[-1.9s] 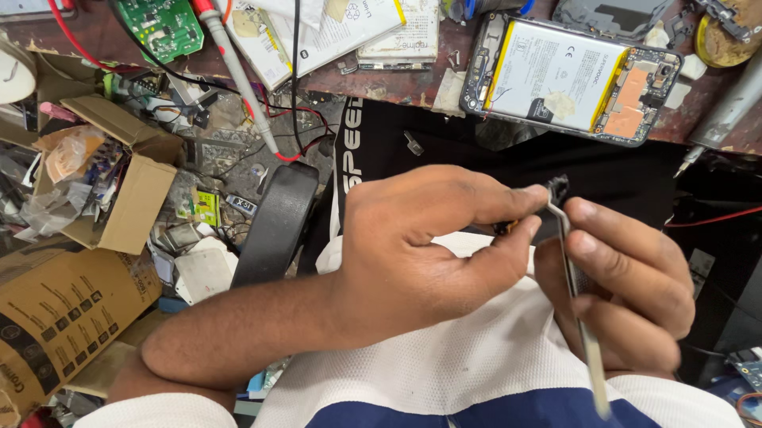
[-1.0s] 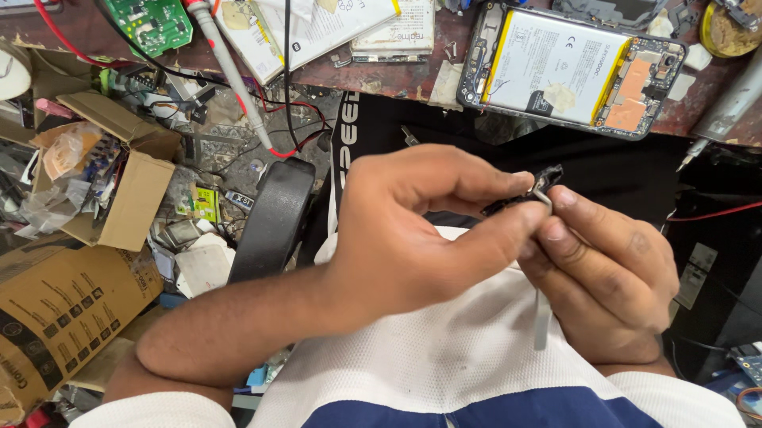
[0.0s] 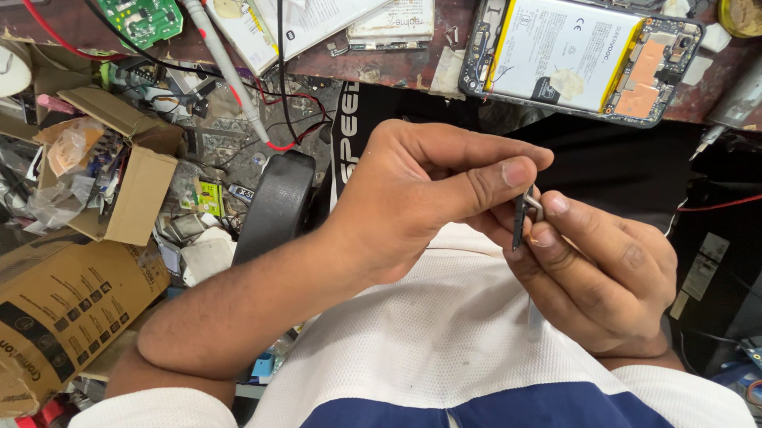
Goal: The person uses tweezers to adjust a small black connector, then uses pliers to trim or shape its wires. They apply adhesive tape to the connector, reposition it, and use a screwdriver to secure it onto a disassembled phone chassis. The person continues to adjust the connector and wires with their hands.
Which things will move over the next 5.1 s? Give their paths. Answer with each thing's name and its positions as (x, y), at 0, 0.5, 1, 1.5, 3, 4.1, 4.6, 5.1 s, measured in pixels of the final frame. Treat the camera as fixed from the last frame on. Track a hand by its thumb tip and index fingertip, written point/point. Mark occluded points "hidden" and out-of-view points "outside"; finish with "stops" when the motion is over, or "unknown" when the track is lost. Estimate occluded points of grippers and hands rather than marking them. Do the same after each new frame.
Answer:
small black connector module: (519, 216) (473, 173) (527, 227) (537, 235) (519, 208) (546, 233) (539, 225) (539, 223)
bent-tip metal tweezers: (533, 291) (634, 267) (615, 329) (582, 320) (573, 313) (577, 322) (550, 316) (553, 324)
left hand: (514, 168)/(537, 159) (463, 129)/(486, 108) (510, 229)/(529, 198) (521, 254)/(535, 222) (512, 186)/(523, 163) (535, 254)/(550, 217) (543, 263)/(544, 245) (543, 267)/(545, 252)
right hand: (517, 236)/(518, 238) (626, 226)/(631, 225) (629, 269)/(614, 241) (518, 284)/(556, 295) (585, 263)/(566, 294) (521, 279)/(557, 293) (503, 261)/(528, 296) (485, 247)/(533, 293)

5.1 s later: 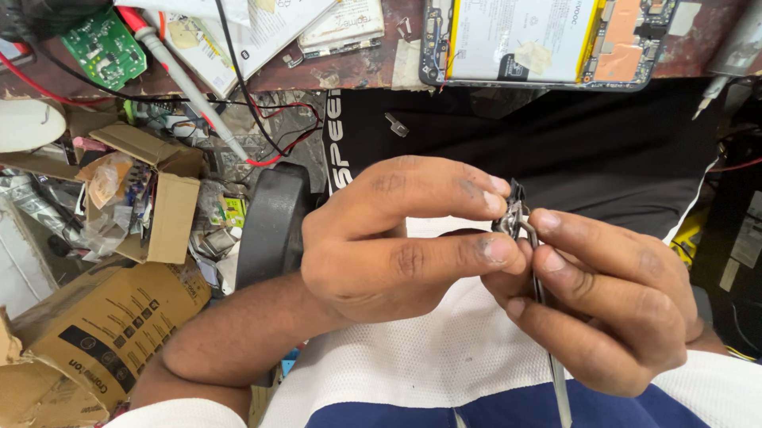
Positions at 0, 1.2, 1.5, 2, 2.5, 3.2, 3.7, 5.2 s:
small black connector module: (513, 212) (560, 188) (550, 179) (537, 175) (526, 186) (541, 184) (605, 160) (462, 137)
bent-tip metal tweezers: (544, 315) (663, 258) (625, 265) (609, 271) (602, 276) (649, 260) (727, 231) hidden
left hand: (526, 257)/(517, 242) (497, 230)/(513, 197) (494, 203)/(517, 175) (497, 205)/(517, 172) (507, 195)/(497, 175) (492, 186)/(502, 179) (497, 208)/(469, 215) (453, 118)/(459, 130)
right hand: (469, 239)/(520, 284) (615, 204)/(571, 178) (584, 199)/(571, 166) (569, 202)/(565, 165) (543, 195)/(542, 172) (561, 188)/(543, 174) (677, 157)/(612, 162) outside

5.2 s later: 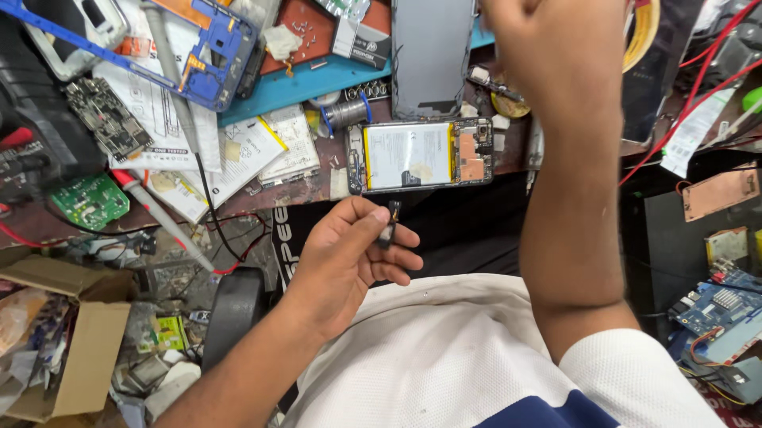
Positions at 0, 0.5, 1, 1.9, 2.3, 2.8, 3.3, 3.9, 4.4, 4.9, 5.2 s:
small black connector module: (388, 226) (387, 188) (393, 208) (374, 254) (377, 258) (372, 264) (373, 266) (360, 262) (370, 263) stops
blue-handled cutting pliers: hidden (565, 9) (534, 68) (445, 237) (443, 243) (438, 249) (437, 255) (428, 251) (441, 246) (440, 256) (439, 255)
left hand: (379, 213)/(385, 221) (374, 199)/(405, 173) (380, 223)/(394, 193) (389, 270)/(371, 231) (387, 269)/(370, 235) (379, 280)/(363, 236) (376, 283)/(360, 241) (359, 282)/(346, 248) (369, 282)/(361, 224) (376, 279)/(360, 234) (373, 284)/(357, 239)
right hand: (480, 3)/(523, 34) outside unknown

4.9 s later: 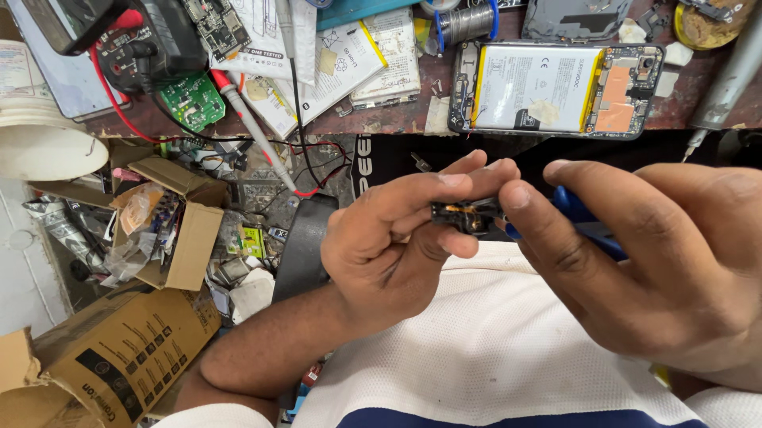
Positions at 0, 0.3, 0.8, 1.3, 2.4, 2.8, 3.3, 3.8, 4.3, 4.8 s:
small black connector module: (461, 216) (458, 215) (460, 213) (459, 204) hidden hidden (463, 249) (462, 257) (461, 265) (460, 272)
blue-handled cutting pliers: (550, 216) (550, 215) (543, 215) (584, 233) (551, 292) (537, 293) (566, 254) (550, 258) (548, 264) (546, 265)
left hand: (464, 230)/(456, 176) (460, 235)/(451, 180) (455, 229)/(449, 184) (444, 229)/(453, 186) (476, 291)/(479, 273) (472, 294)/(471, 267) (475, 284)/(473, 263) (476, 299)/(492, 295) (466, 292)/(478, 288) (472, 291)/(471, 284)
right hand: (544, 211)/(510, 181) (552, 205)/(503, 184) (546, 206)/(503, 179) (540, 221)/(591, 176) (511, 322)/(533, 259) (510, 328)/(525, 264) (533, 289)/(562, 243) (519, 295)/(529, 255) (528, 304)/(513, 263) (546, 282)/(515, 257)

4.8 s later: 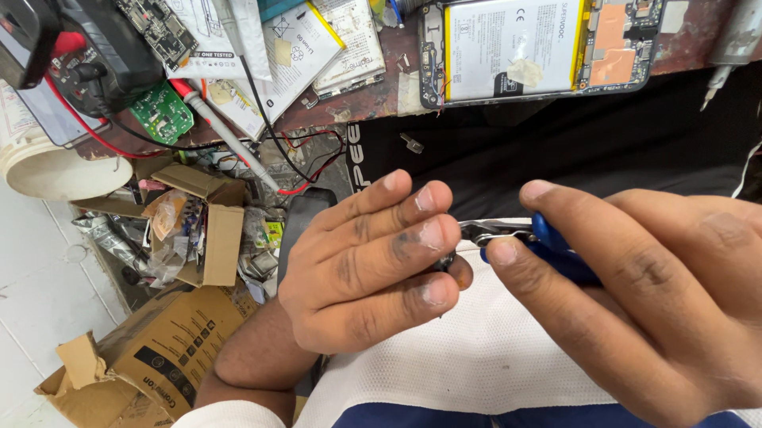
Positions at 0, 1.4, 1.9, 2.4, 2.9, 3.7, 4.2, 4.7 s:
small black connector module: (445, 260) (525, 169) (515, 188) (521, 224) (539, 201) (535, 170) (533, 171) (550, 191)
blue-handled cutting pliers: (542, 244) (599, 175) (578, 202) (597, 257) (634, 194) (628, 188) (625, 188) (627, 169)
left hand: (464, 277)/(452, 274) (518, 196)/(494, 143) (490, 178)/(483, 156) (525, 220)/(493, 194) (503, 196)/(496, 177) (514, 177)/(490, 163) (511, 171)/(493, 168) (529, 191)/(506, 174)
right hand: (544, 261)/(506, 238) (548, 182)/(619, 81) (541, 202)/(618, 89) (541, 233)/(677, 178) (553, 187)/(696, 33) (576, 182)/(737, 85) (580, 185)/(715, 89) (567, 186)/(677, 52)

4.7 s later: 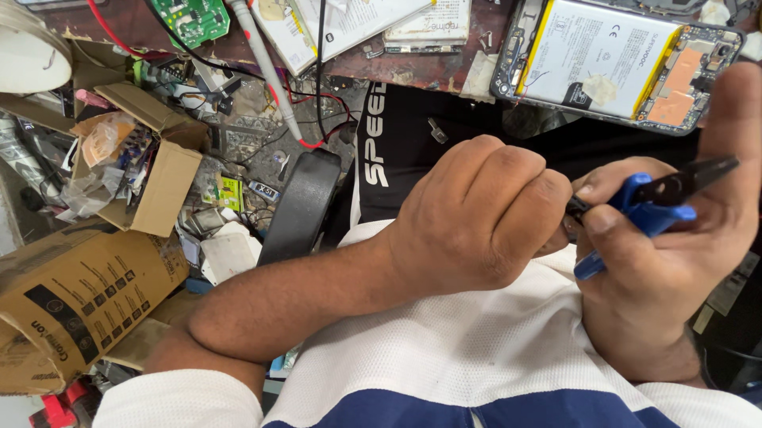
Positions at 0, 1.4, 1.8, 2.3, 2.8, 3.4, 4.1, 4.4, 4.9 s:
small black connector module: (576, 208) (600, 188) (570, 179) (580, 182) (592, 186) hidden hidden hidden (609, 237)
blue-handled cutting pliers: (643, 204) (686, 198) (651, 194) (646, 185) (667, 167) (617, 175) (617, 156) (627, 158) (699, 292)
left hand: (565, 204)/(553, 181) (544, 215)/(586, 193) (540, 186)/(562, 173) (543, 183)/(551, 180) (556, 203)/(555, 177) (511, 174)/(520, 176) (551, 155)/(525, 164) (546, 160)/(540, 160) (570, 227)/(600, 193)
right hand: (588, 207)/(712, 111) (626, 184)/outside (594, 181)/(730, 97) (595, 184)/(687, 82) (621, 177)/(678, 72) (571, 179)/(658, 77) (581, 171)/(647, 66) (587, 160)/(668, 58) (595, 225)/(648, 232)

